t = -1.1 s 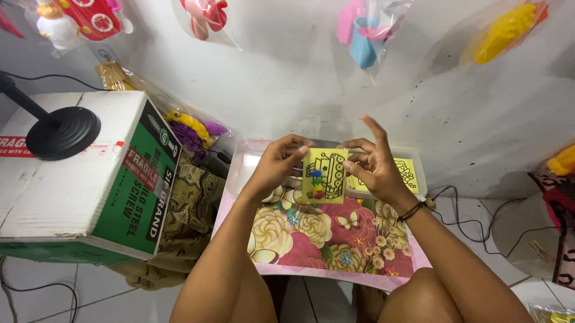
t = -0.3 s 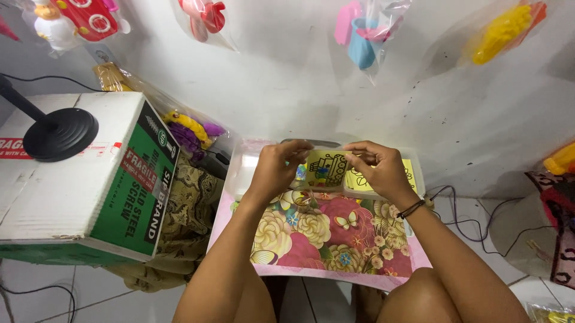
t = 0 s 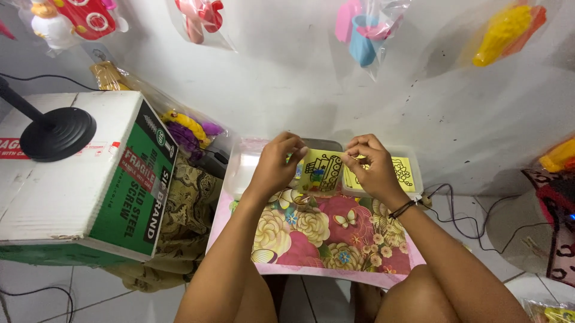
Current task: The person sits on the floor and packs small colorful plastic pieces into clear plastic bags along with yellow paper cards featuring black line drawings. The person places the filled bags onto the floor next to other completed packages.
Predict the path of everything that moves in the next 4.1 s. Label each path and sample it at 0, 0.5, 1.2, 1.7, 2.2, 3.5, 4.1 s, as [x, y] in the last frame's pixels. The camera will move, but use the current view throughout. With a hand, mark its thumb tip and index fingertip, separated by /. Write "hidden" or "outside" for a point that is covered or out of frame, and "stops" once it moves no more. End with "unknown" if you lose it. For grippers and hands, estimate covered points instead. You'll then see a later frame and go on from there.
clear bag with yellow drawing card and colorful pieces: [321, 171] [330, 175] [493, 231] outside outside outside outside
left hand: [306, 151]/[306, 152] [313, 158]/[311, 159] [326, 226]/[319, 216] [307, 220]/[306, 212] [292, 211]/[288, 204] [282, 204]/[283, 195] [286, 203]/[284, 196]
right hand: [342, 155]/[344, 156] [340, 165]/[353, 128] [511, 219]/[529, 202] outside/[571, 322] outside outside outside

